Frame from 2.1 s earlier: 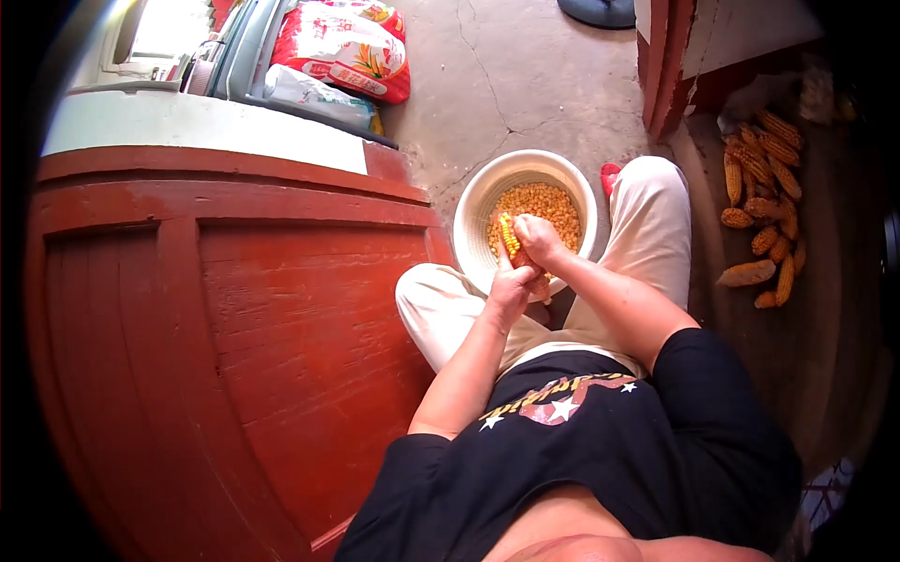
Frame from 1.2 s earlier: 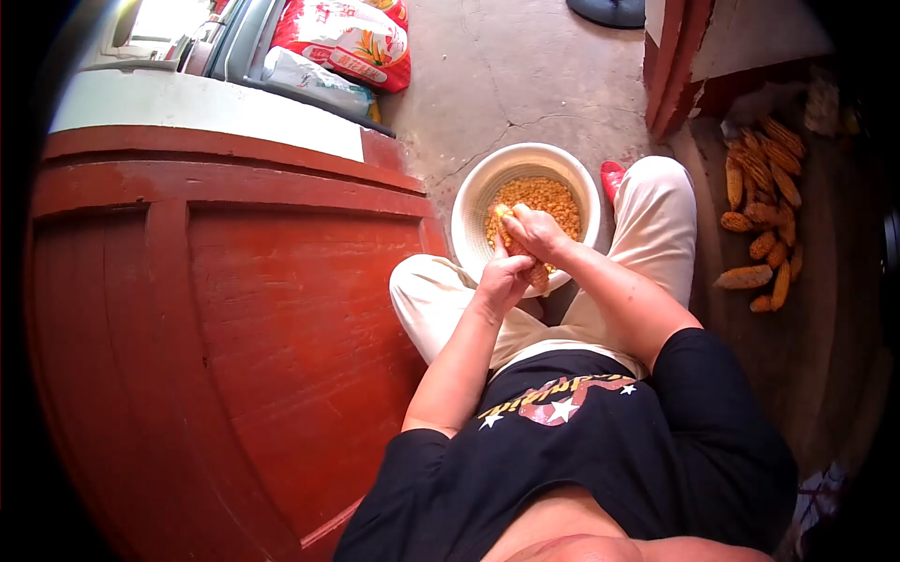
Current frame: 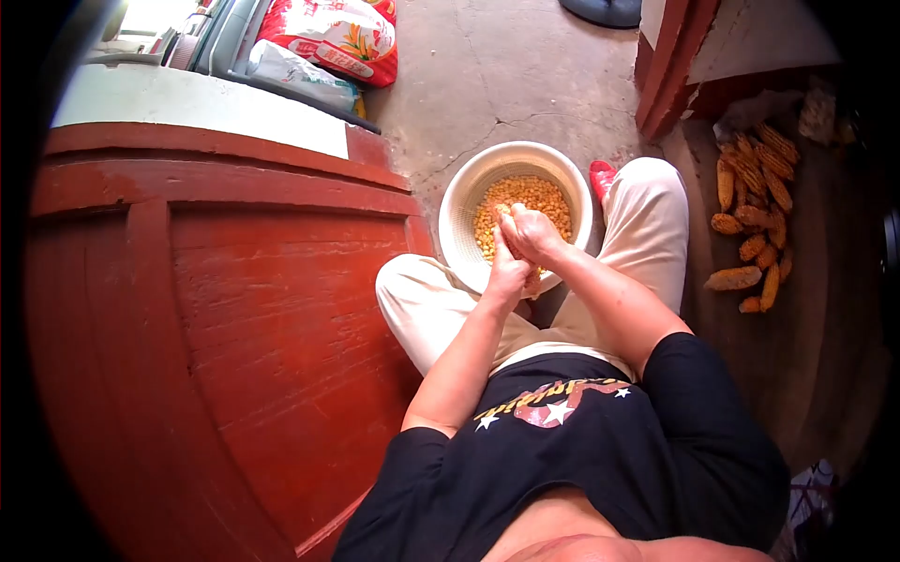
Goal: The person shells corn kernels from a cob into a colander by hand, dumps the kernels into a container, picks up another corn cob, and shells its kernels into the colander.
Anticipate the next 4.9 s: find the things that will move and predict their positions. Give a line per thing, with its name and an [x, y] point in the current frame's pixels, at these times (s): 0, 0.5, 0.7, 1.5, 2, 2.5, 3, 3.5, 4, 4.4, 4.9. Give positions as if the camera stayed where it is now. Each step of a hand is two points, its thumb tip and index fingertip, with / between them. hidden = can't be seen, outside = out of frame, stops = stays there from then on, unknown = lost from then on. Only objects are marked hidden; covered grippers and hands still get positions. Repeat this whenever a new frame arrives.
white plastic colander: [516, 218] [516, 218] [514, 220] [526, 122] [507, 174] [511, 217] stops
reddish, nearly bare corn cob: [516, 247] [485, 250] [457, 251] [459, 241] hidden hidden hidden hidden hidden hidden hidden
short yellow corn cob: [752, 216] [752, 216] [752, 216] [752, 216] [752, 216] [752, 216] [752, 216] [758, 175] [458, 217] [472, 227] [476, 227]
left hand: [539, 255]/[512, 218] [500, 259]/[484, 226] [470, 253]/[452, 226] [467, 242]/[451, 218] [428, 214]/[444, 207] [456, 255]/[457, 248] [440, 232]/[431, 223] [519, 219]/[514, 206] [466, 235]/[481, 227] [476, 241]/[489, 236] [489, 237]/[503, 241]
right hand: [504, 230]/[509, 216] [513, 213]/[518, 202] [559, 181]/[567, 173] [598, 160]/[596, 149] [574, 184]/[580, 189] [587, 193]/[595, 181] [767, 212]/[778, 209] [764, 196]/[764, 191] [498, 223]/[500, 245] [474, 193]/[482, 209] [475, 199]/[476, 196]

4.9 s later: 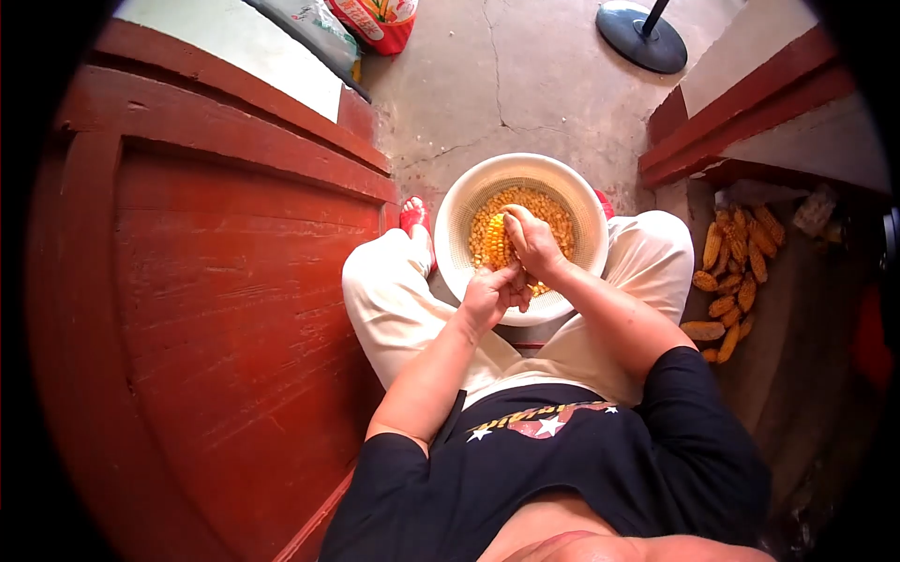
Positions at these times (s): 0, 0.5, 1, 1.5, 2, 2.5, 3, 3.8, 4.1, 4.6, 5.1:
left hand: [511, 261]/[525, 269] [513, 257]/[524, 264] [512, 256]/[524, 257] [522, 259]/[527, 258] [529, 265]/[532, 261] [527, 262]/[534, 262] [529, 263]/[533, 260] stops
right hand: [508, 218]/[504, 213] [504, 227]/[510, 231] [510, 236]/[506, 239] [520, 227]/[514, 239] [523, 218]/[519, 234] [516, 221]/[510, 230] [518, 220]/[514, 237] stops

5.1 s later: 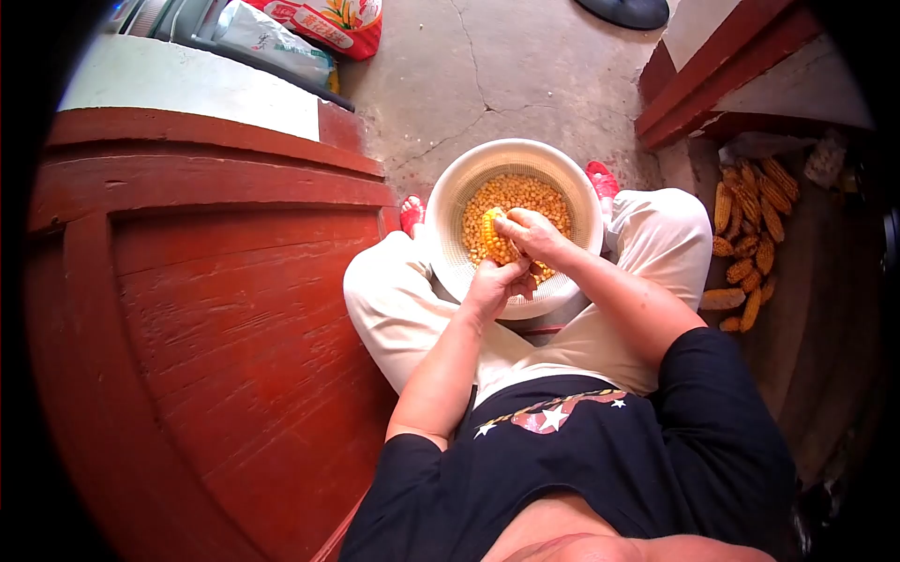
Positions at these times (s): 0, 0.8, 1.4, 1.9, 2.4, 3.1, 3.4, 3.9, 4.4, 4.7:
short yellow corn cob: [498, 239] [491, 238] [493, 243] [491, 248] [504, 253] [508, 262] [509, 255] stops
left hand: [524, 258]/[530, 256] [519, 262]/[526, 254] [521, 272]/[529, 264] [521, 273]/[527, 269] [539, 279]/[539, 273] [540, 285]/[535, 275] [533, 274]/[528, 266] [539, 275]/[532, 267] [534, 272]/[522, 261] [533, 278]/[520, 263]
right hand: [498, 220]/[502, 228] [496, 235]/[497, 229] [506, 258]/[507, 251] [500, 240]/[504, 250] [513, 223]/[502, 242] [504, 235]/[501, 242] [513, 223]/[505, 235] [516, 220]/[512, 230] [514, 218]/[511, 227] [507, 224]/[505, 236]

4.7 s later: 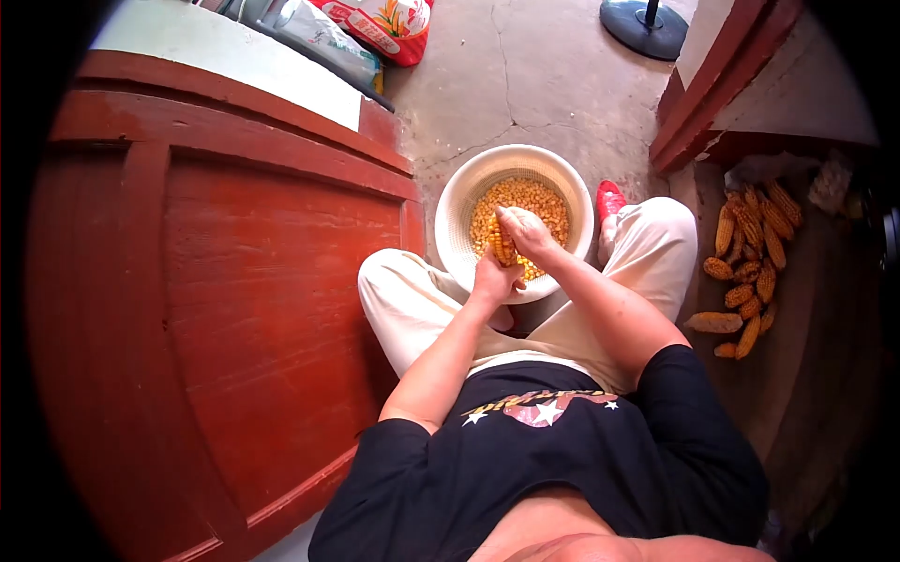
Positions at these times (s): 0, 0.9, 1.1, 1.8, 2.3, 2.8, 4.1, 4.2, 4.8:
left hand: [522, 266]/[512, 252] [522, 257]/[521, 260] [518, 255]/[518, 259] [517, 258]/[517, 266] [530, 260]/[528, 266] [521, 260]/[508, 247] stops
right hand: [500, 211]/[499, 225] [492, 229]/[504, 230] [499, 219]/[501, 227] [500, 223]/[503, 228] [512, 206]/[513, 216] [516, 198]/[513, 214] [506, 208]/[513, 215] [507, 208]/[509, 215] [502, 216]/[519, 219]

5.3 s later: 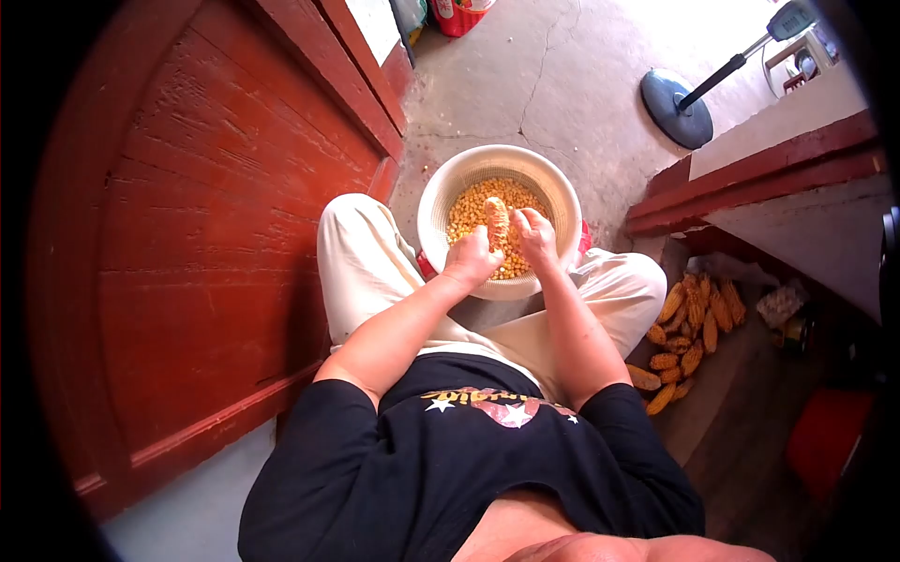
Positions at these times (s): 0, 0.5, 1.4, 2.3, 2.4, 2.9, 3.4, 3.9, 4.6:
white plastic colander: [499, 222] [503, 223] [512, 206] [505, 215] stops
short yellow corn cob: [496, 225] [427, 200] hidden hidden hidden hidden hidden hidden hidden
long yellow corn cob with pale stalk: [640, 378] [640, 378] [640, 378] [640, 378] [640, 378] [666, 365] [534, 228] [467, 251] [483, 253]
left hand: [500, 253]/[485, 240] [440, 223]/[426, 217] [427, 210]/[443, 212] [438, 195]/[431, 182] [458, 201]/[455, 189] [522, 226]/[522, 217] [538, 217]/[543, 212] [484, 244]/[475, 231] [504, 242]/[497, 241]
right hand: [513, 213]/[513, 215] [561, 232]/[566, 230] [579, 230]/[578, 229] [655, 351]/[652, 355] [638, 366]/[631, 373] [659, 358]/[650, 353] [541, 252]/[525, 244] [489, 198]/[477, 219] [501, 209]/[494, 220]

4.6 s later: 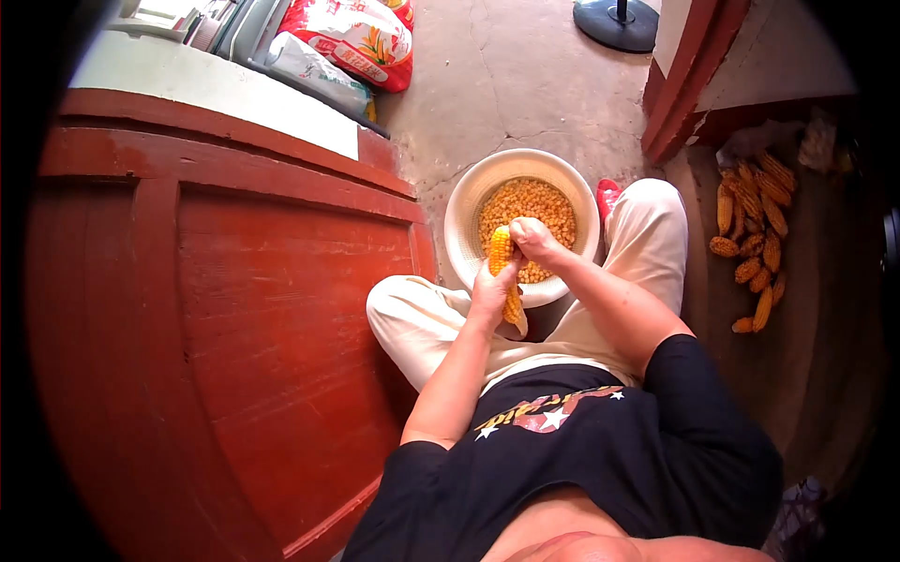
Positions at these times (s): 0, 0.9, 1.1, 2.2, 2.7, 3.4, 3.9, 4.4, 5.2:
left hand: [516, 258]/[514, 258] [498, 249]/[514, 257] [488, 246]/[514, 252] [528, 270]/[520, 250] [521, 273]/[517, 253] [531, 272]/[513, 254] [529, 271]/[510, 256] [529, 276]/[524, 259] [515, 268]/[514, 247]
right hand: [507, 229]/[509, 240] [500, 232]/[503, 240] [499, 233]/[500, 241] [505, 221]/[510, 234] [499, 235]/[507, 238] [506, 221]/[511, 231] [509, 229]/[511, 227] [503, 234]/[508, 241] [516, 254]/[511, 242]

